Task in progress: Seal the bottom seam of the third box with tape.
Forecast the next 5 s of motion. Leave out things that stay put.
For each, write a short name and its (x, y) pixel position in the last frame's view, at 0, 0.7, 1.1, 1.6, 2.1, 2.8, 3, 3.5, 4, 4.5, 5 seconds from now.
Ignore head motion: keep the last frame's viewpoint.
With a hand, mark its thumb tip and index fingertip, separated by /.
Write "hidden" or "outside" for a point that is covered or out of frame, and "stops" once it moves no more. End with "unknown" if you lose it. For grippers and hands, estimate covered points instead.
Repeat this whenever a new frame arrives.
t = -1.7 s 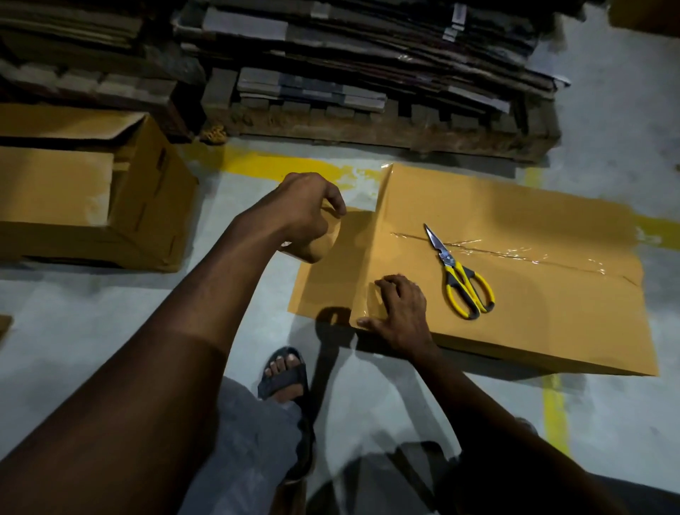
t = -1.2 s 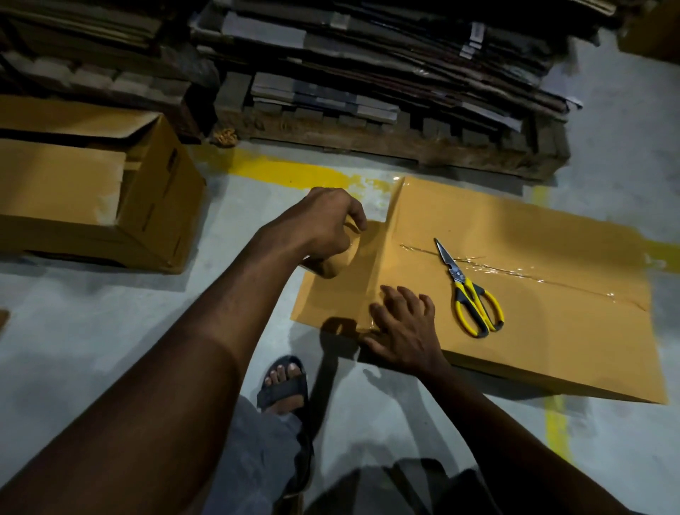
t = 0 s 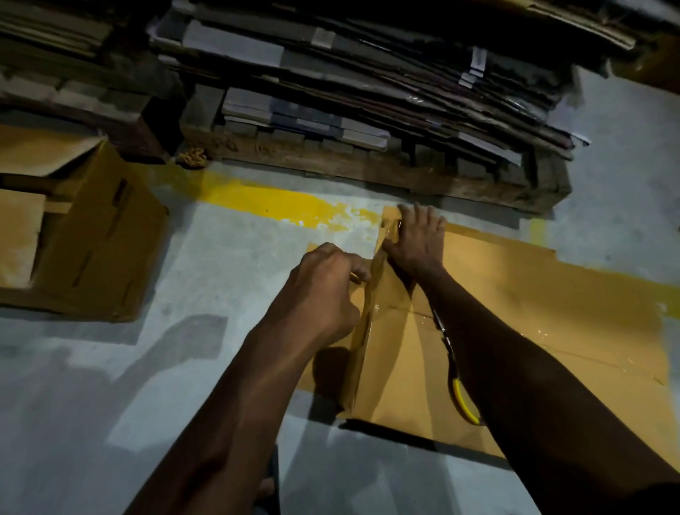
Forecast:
closed brown cardboard box: (521, 340) (521, 340) (521, 340) (521, 340) (521, 340) (521, 340) (521, 340) (521, 340) (521, 340) (521, 340) (486, 343)
brown packing tape roll: (354, 292) hidden hidden hidden (322, 327) (320, 329) (318, 330) (321, 328) (338, 323) (486, 367) (541, 393)
left hand: (343, 310)/(370, 267) (350, 317)/(375, 275) (346, 319)/(373, 278) (339, 312)/(367, 273) (311, 310)/(354, 282) (310, 310)/(352, 282) (308, 311)/(350, 281) (316, 299)/(354, 268) (334, 306)/(374, 277) (489, 362)/(526, 328) (543, 387)/(576, 353)
right hand: (384, 242)/(401, 214) (379, 237)/(390, 232) (380, 225)/(395, 227) (374, 229)/(392, 247) (348, 416)/(353, 385) (342, 407)/(342, 383) (341, 396)/(339, 370) (335, 326)/(366, 293) (362, 312)/(360, 291) (509, 367)/(520, 361) (602, 368)/(623, 358)

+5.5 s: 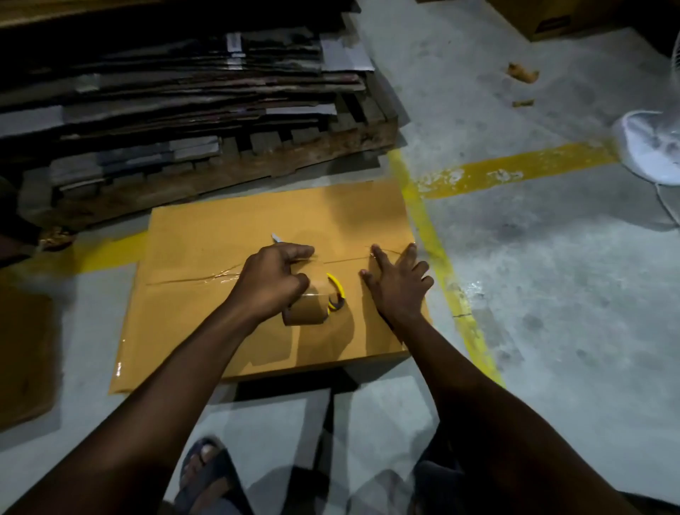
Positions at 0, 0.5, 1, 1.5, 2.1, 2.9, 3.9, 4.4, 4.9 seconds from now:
brown packing tape roll: (306, 299) (374, 226) (408, 200) (403, 200) (413, 229) (416, 274) (437, 358) (434, 378) (431, 379)
left hand: (300, 279)/(312, 245) (368, 205)/(368, 181) (369, 176)/(385, 163) (366, 187)/(382, 175) (368, 185)/(373, 181) (371, 238)/(366, 202) (365, 360)/(378, 300) (368, 361)/(378, 301) (388, 346)/(381, 300)
right hand: (365, 273)/(378, 251) (392, 209)/(382, 221) (417, 191)/(418, 209) (412, 189)/(407, 197) (416, 212)/(417, 230) (415, 257)/(422, 281) (436, 335)/(433, 351) (424, 352)/(431, 375) (422, 350)/(427, 371)

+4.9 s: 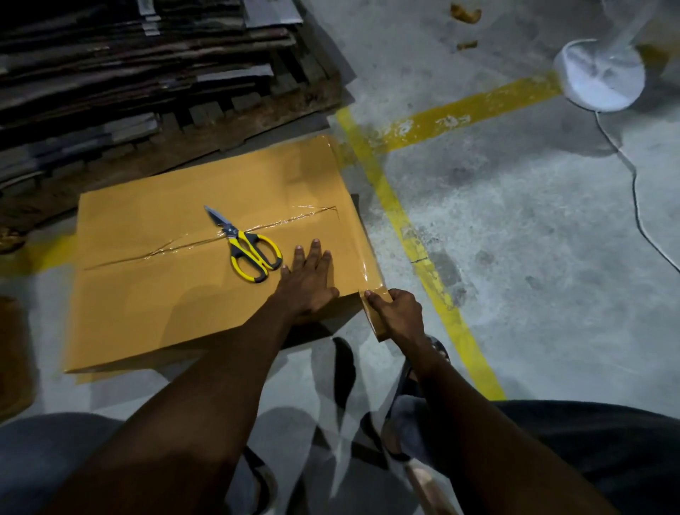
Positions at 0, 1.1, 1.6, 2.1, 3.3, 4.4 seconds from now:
brown packing tape roll: (379, 314) (380, 317) (380, 317) (380, 317) (380, 317) (385, 347)
yellow and black scissors: (245, 246) (245, 246) (245, 246) (245, 246) (372, 244) (337, 247)
left hand: (337, 290)/(327, 250) (335, 180)/(324, 155) (328, 157)/(320, 134) (320, 179)/(311, 153) (386, 266)/(363, 242) (389, 332)/(385, 333)
right hand: (367, 289)/(374, 307) (367, 255)/(378, 243) (331, 200)/(335, 173) (328, 204)/(335, 178) (382, 263)/(378, 263) (345, 256)/(358, 241)

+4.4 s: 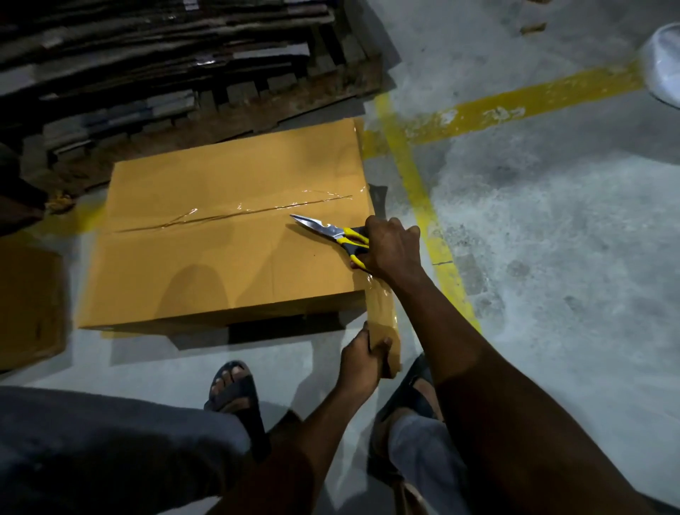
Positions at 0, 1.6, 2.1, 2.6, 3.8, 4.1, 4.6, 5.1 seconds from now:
brown packing tape roll: (384, 350) (384, 358) (385, 358) (384, 360) (271, 242) (218, 228) (248, 216) (265, 227)
yellow and black scissors: (345, 238) hidden hidden (439, 306) (365, 217) (307, 235) (320, 246) (320, 246)
left hand: (389, 335)/(385, 335) (391, 340)/(391, 309) (389, 341)/(391, 311) (389, 344)/(391, 315) (263, 237)/(288, 203) (223, 208)/(246, 185) (253, 187)/(275, 159) (270, 202)/(296, 176)

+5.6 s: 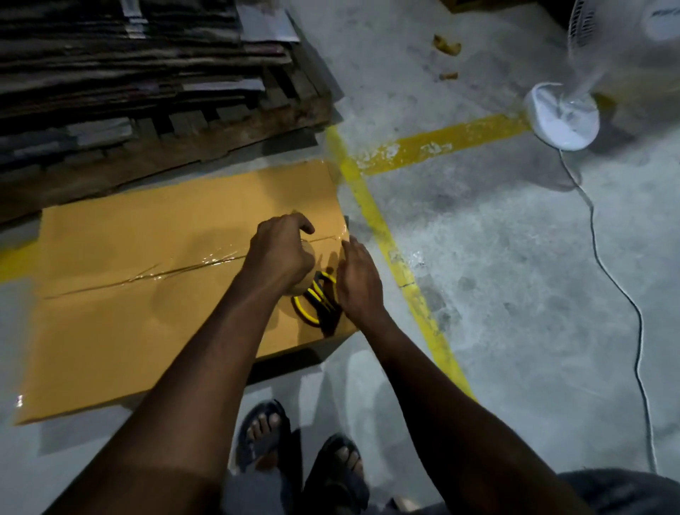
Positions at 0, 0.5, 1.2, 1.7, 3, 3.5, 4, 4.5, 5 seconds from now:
brown packing tape roll: (301, 271) (268, 248) (274, 243) (277, 243) (271, 266) (285, 262) stops
left hand: (293, 247)/(305, 217) (261, 246)/(271, 214) (271, 244)/(278, 211) (275, 247)/(281, 212) (270, 248)/(286, 207) (282, 245)/(298, 205) (283, 249)/(301, 210) stops
right hand: (343, 260)/(346, 246) (317, 174)/(323, 188) (320, 165)/(316, 158) (321, 166)/(323, 159) (368, 329)/(371, 326) (375, 317)/(367, 310) (367, 337)/(366, 331) (361, 330)/(362, 300) (359, 329)/(357, 296)

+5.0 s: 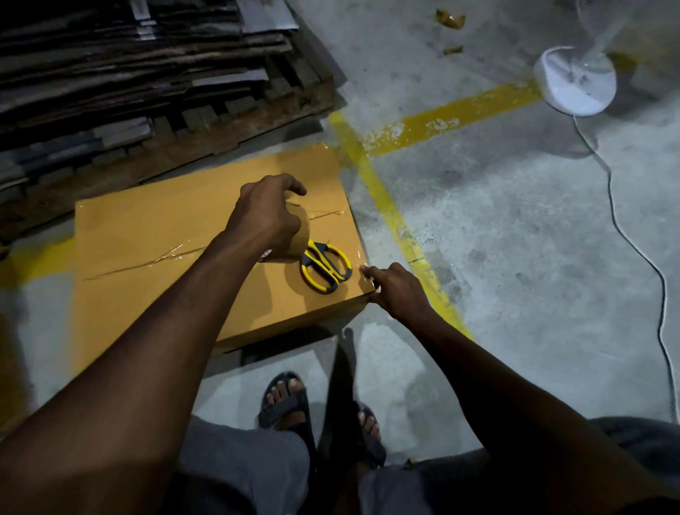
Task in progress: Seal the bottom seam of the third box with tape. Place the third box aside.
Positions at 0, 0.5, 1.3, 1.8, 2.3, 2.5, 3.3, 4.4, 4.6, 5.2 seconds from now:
brown packing tape roll: (290, 234) (280, 234) (311, 280) (351, 272) (335, 271) (330, 271) (410, 251) (445, 255) (445, 256) (427, 255)
yellow and black scissors: (320, 260) (320, 260) (386, 255) (400, 259) (392, 261) (387, 260) (440, 287) (456, 260) (457, 260) (443, 252)
left hand: (286, 219)/(300, 183) (289, 223)/(288, 181) (311, 272)/(330, 226) (334, 264)/(357, 225) (314, 276)/(335, 234) (309, 276)/(333, 236) (389, 262)/(408, 221) (364, 248)/(360, 217) (361, 250)/(360, 218) (227, 242)/(220, 203)
right hand: (367, 298)/(363, 267) (334, 264)/(357, 254) (400, 292)/(394, 253) (416, 293)/(399, 255) (409, 292)/(391, 254) (403, 290)/(388, 250) (405, 239)/(400, 222) (432, 269)/(429, 265) (429, 269)/(428, 260) (310, 214)/(320, 191)

